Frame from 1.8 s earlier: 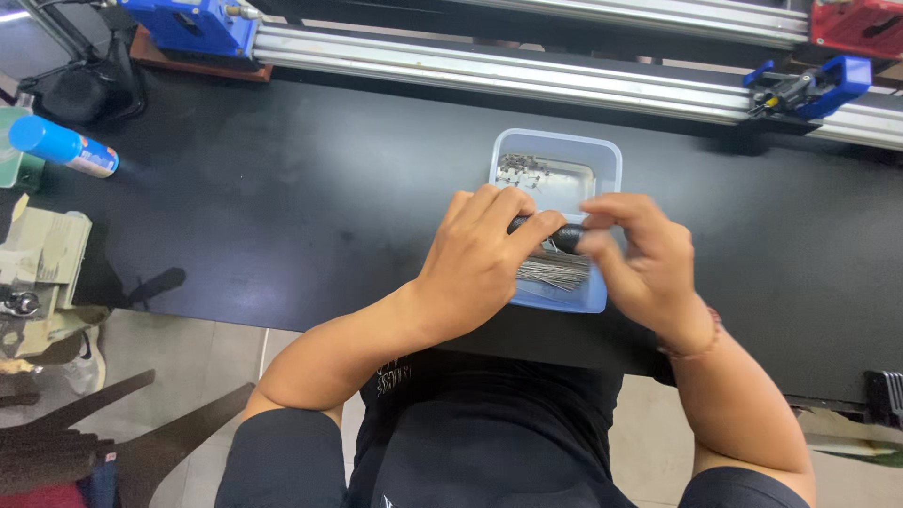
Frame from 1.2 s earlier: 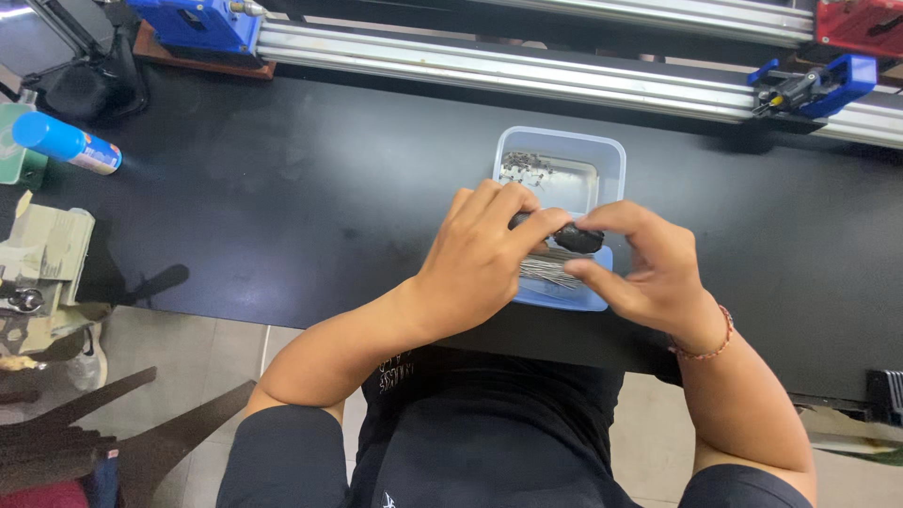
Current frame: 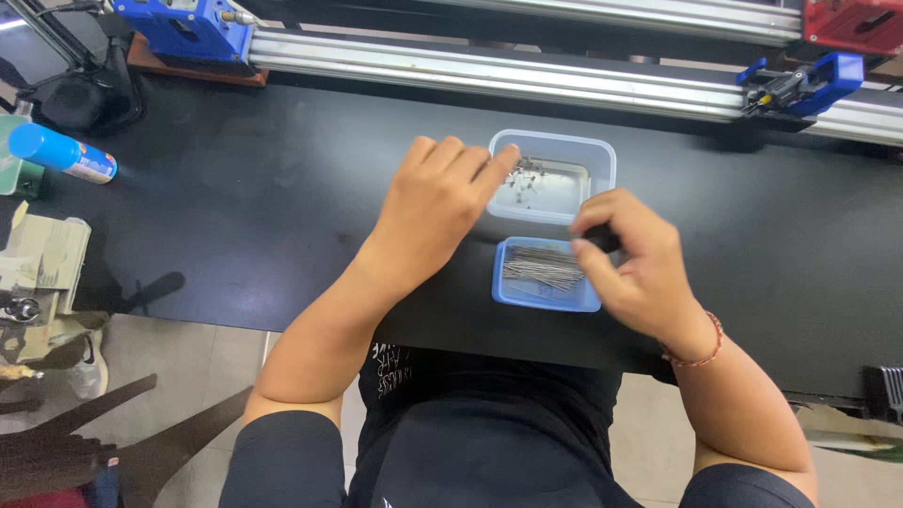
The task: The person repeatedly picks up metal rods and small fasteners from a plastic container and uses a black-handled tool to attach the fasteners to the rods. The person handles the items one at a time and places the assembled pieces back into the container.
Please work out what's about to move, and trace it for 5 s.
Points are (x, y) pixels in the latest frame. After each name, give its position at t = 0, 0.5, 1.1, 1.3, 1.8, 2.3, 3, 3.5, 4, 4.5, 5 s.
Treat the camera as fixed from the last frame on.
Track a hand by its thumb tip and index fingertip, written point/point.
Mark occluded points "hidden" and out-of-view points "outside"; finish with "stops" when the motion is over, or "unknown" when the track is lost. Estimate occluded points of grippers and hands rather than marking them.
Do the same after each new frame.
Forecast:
black-handled tool with metal pin: (525, 214) (515, 195) (518, 268) (522, 265) (524, 235) (532, 232) (542, 237) (533, 231) (533, 231) (532, 234) (513, 222)
black oval winding tool: (601, 237) (610, 245) (622, 255) (626, 258) (624, 242) (566, 234) (577, 236) (571, 235) stops
left hand: (491, 172)/(519, 150) (519, 212)/(542, 163) (540, 280)/(550, 261) (543, 300)/(552, 269) (534, 251)/(551, 230) (531, 236)/(549, 215) (539, 241)/(560, 210) (539, 231)/(557, 179) (538, 233)/(556, 183) (541, 241)/(559, 199) (530, 236)/(556, 219)
right hand: (577, 235)/(584, 223) (559, 278)/(558, 275) (572, 265)/(559, 271) (588, 247)/(569, 258) (587, 232)/(592, 205) (573, 246)/(577, 227) (590, 216)/(569, 286) (570, 236)/(569, 229) (565, 244)/(574, 216) (567, 253)/(578, 221) (559, 260)/(569, 222)

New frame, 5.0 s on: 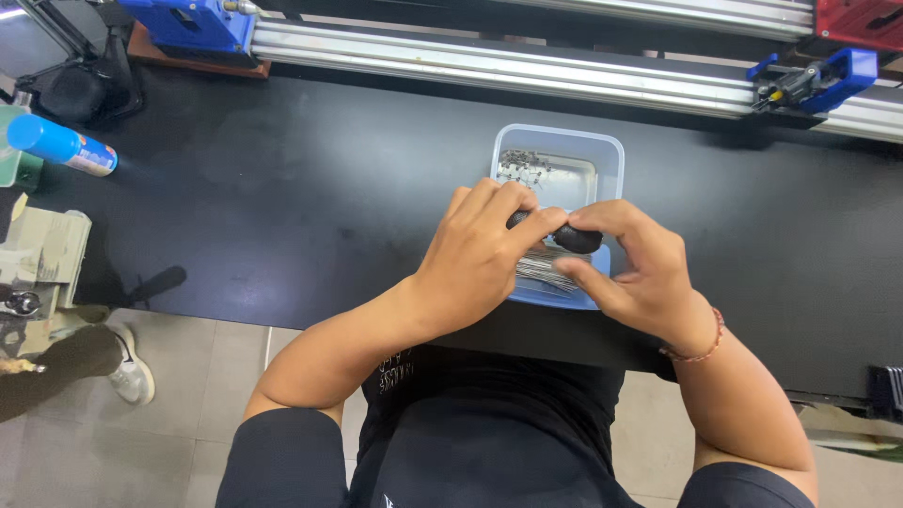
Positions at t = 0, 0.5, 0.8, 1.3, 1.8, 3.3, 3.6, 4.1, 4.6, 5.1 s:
black-handled tool with metal pin: (521, 220) (533, 204) (505, 163) (533, 191) (526, 222) (530, 216) (539, 221) (535, 218) stops
black oval winding tool: (577, 237) (610, 228) (600, 255) (620, 253) (640, 252) (595, 224) (573, 225) (579, 223) (583, 226) (589, 229)
thin metal rod: hidden hidden hidden hidden hidden hidden hidden (554, 258) (561, 250) (567, 234)
left hand: (538, 234)/(564, 217) (545, 237)/(568, 148) (511, 169)/(536, 156) (536, 205)/(559, 171) (543, 240)/(558, 212) (535, 228)/(552, 204) (537, 226)/(557, 203) (545, 229)/(561, 198) (550, 220)/(573, 204) (546, 220)/(580, 203)
right hand: (567, 259)/(577, 220) (582, 241)/(593, 216) (572, 241)/(561, 230) (561, 268)/(563, 272) (585, 252)/(583, 256) (602, 236)/(602, 199) (586, 234)/(586, 217) (588, 241)/(570, 222) (612, 210)/(579, 230) (619, 195)/(594, 281)

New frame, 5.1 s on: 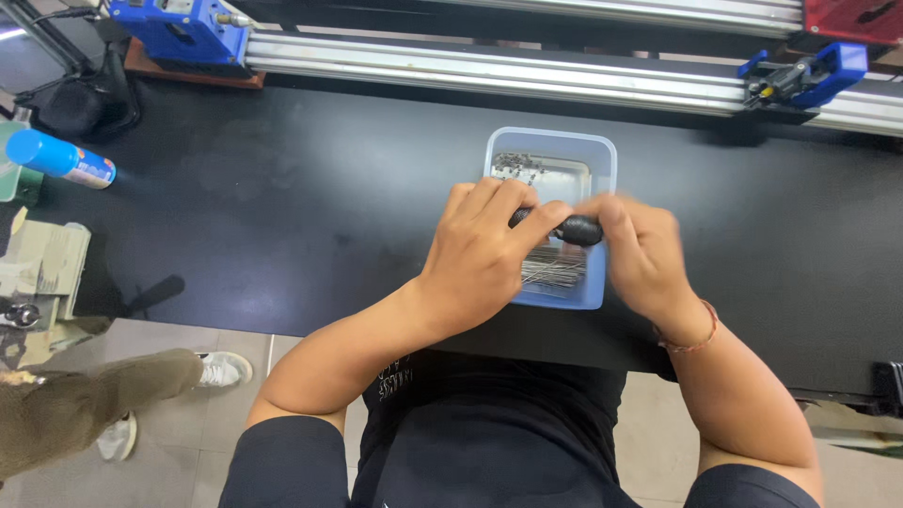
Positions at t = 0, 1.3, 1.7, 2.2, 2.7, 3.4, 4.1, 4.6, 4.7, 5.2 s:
black-handled tool with metal pin: (522, 217) (533, 228) (524, 213) (514, 199) (522, 259) (525, 224) (529, 219) stops
black oval winding tool: (578, 230) (576, 234) (616, 228) hidden hidden (617, 235) (564, 220) (563, 220) (569, 223) (583, 225)
thin metal rod: hidden hidden hidden hidden hidden (549, 182) (542, 216) (542, 223) (545, 228) (555, 252)
left hand: (534, 223)/(567, 205) (524, 212)/(563, 173) (475, 172)/(516, 149) (514, 209)/(539, 187) (548, 287)/(559, 260) (537, 237)/(548, 217) (530, 224)/(548, 202) (534, 228)/(549, 203) (532, 229)/(549, 201) (549, 223)/(573, 204)
right hand: (606, 196)/(586, 282) (571, 245)/(585, 210) (589, 222)/(613, 218) (551, 267)/(554, 268) (580, 256)/(562, 262) (604, 232)/(612, 212) (569, 240)/(575, 215) (576, 225)/(557, 232) (585, 233)/(561, 229) (612, 186)/(604, 275)

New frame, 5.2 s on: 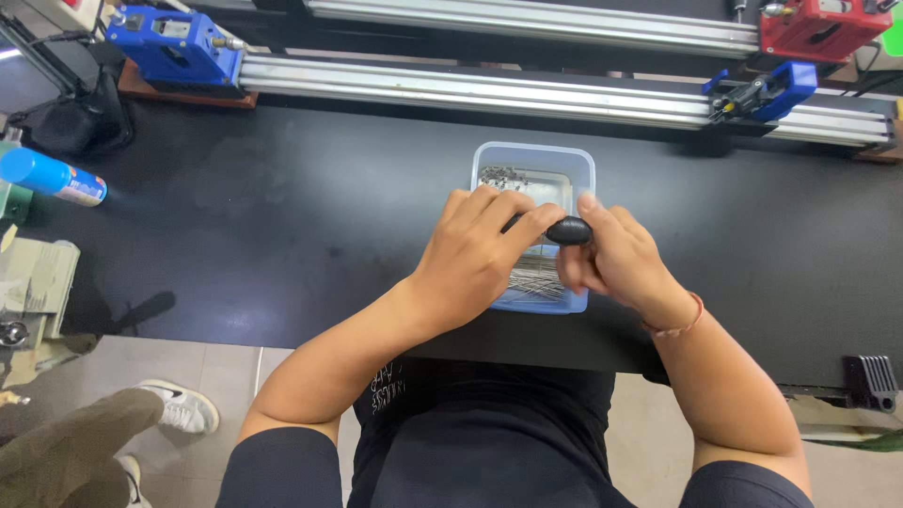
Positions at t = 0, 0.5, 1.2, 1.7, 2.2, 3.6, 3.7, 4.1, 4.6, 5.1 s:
black-handled tool with metal pin: (514, 223) (517, 221) (511, 215) (511, 218) (530, 222) (499, 234) (505, 250) (511, 246) (510, 219) (516, 217)
black oval winding tool: (567, 231) (571, 228) (560, 227) (565, 231) (570, 226) (620, 243) (614, 242) (596, 239) (575, 235) (553, 217)
thin metal rod: (542, 257) (542, 255) hidden hidden (544, 224) hidden hidden hidden hidden hidden
thin metal rod: hidden hidden hidden hidden hidden hidden hidden hidden (525, 185) (530, 216)
left hand: (535, 229)/(557, 211) (534, 223)/(563, 205) (523, 222)/(550, 207) (528, 225)/(558, 208) (506, 195)/(547, 170) (511, 249)/(525, 227) (529, 261)/(539, 240) (533, 267)/(545, 247) (517, 227)/(528, 206) (518, 222)/(529, 199)
right hand: (593, 195)/(588, 279) (594, 191)/(591, 273) (591, 203)/(564, 205) (589, 201)/(569, 276) (557, 240)/(574, 214) (565, 236)/(570, 240) (554, 241)/(549, 251) (561, 231)/(548, 242) (573, 248)/(576, 237) (564, 233)/(565, 211)

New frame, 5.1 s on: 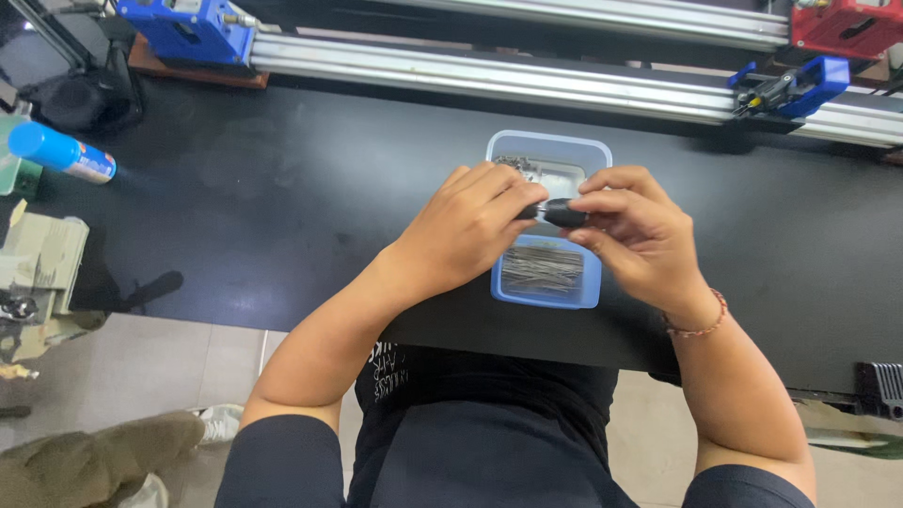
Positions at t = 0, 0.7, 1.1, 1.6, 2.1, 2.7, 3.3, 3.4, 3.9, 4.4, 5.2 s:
black-handled tool with metal pin: (528, 212) (549, 224) (546, 220) (542, 220) (524, 212) (532, 221) (499, 173) (503, 185) (508, 205) (515, 260) (516, 213)
black oval winding tool: (566, 213) (582, 225) (582, 221) (578, 223) (575, 227) (572, 229) hidden hidden hidden hidden (596, 225)
thin metal rod: (542, 212) (560, 223) (556, 219) (553, 219) (551, 223) (548, 224) hidden hidden hidden hidden hidden
left hand: (530, 217)/(541, 194) (547, 223)/(573, 195) (541, 215)/(567, 196) (501, 220)/(551, 207) (498, 226)/(550, 213) (532, 218)/(558, 177) (496, 184)/(514, 148) (508, 196)/(528, 155) (517, 225)/(541, 178) (539, 298)/(551, 266) (524, 229)/(536, 203)
right hand: (576, 230)/(579, 207) (590, 213)/(570, 251) (569, 236)/(585, 200) (571, 237)/(584, 210) (569, 242)/(582, 214) (558, 245)/(577, 216) (544, 279)/(556, 279) (564, 276)/(563, 285) (564, 271)/(568, 277) (583, 246)/(566, 257) (590, 240)/(601, 204)

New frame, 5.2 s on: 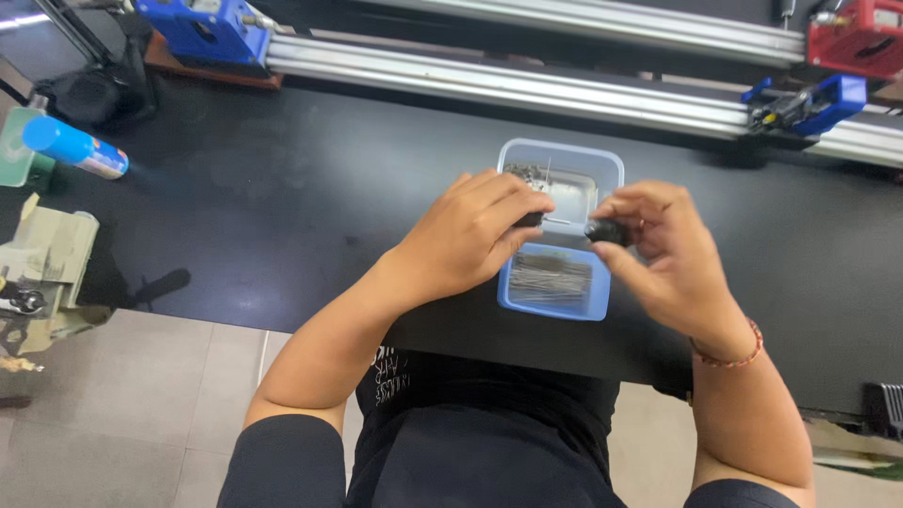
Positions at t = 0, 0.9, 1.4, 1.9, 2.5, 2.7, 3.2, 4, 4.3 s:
black-handled tool with metal pin: (529, 219) (542, 227) (539, 225) (539, 225) (534, 222) (551, 233) (539, 224) (524, 195) (523, 250)
black oval winding tool: (610, 233) (576, 227) (590, 237) (594, 239) (588, 236) (590, 236) (592, 238) hidden hidden
thin metal rod: (547, 183) (553, 256) (558, 260) (564, 264) (564, 241) (564, 233) (568, 233) hidden hidden
left hand: (537, 235)/(550, 209) (545, 231)/(564, 208) (558, 231)/(584, 211) (559, 232)/(592, 216) (550, 232)/(583, 213) (550, 233)/(578, 211) (512, 232)/(571, 219) (528, 211)/(552, 167) (541, 269)/(560, 240)
right hand: (602, 248)/(615, 213) (594, 235)/(574, 227) (614, 208)/(586, 294) (630, 204)/(605, 294) (623, 209)/(595, 281) (585, 254)/(601, 216) (570, 256)/(593, 223) (569, 280)/(573, 288) (585, 248)/(586, 249)

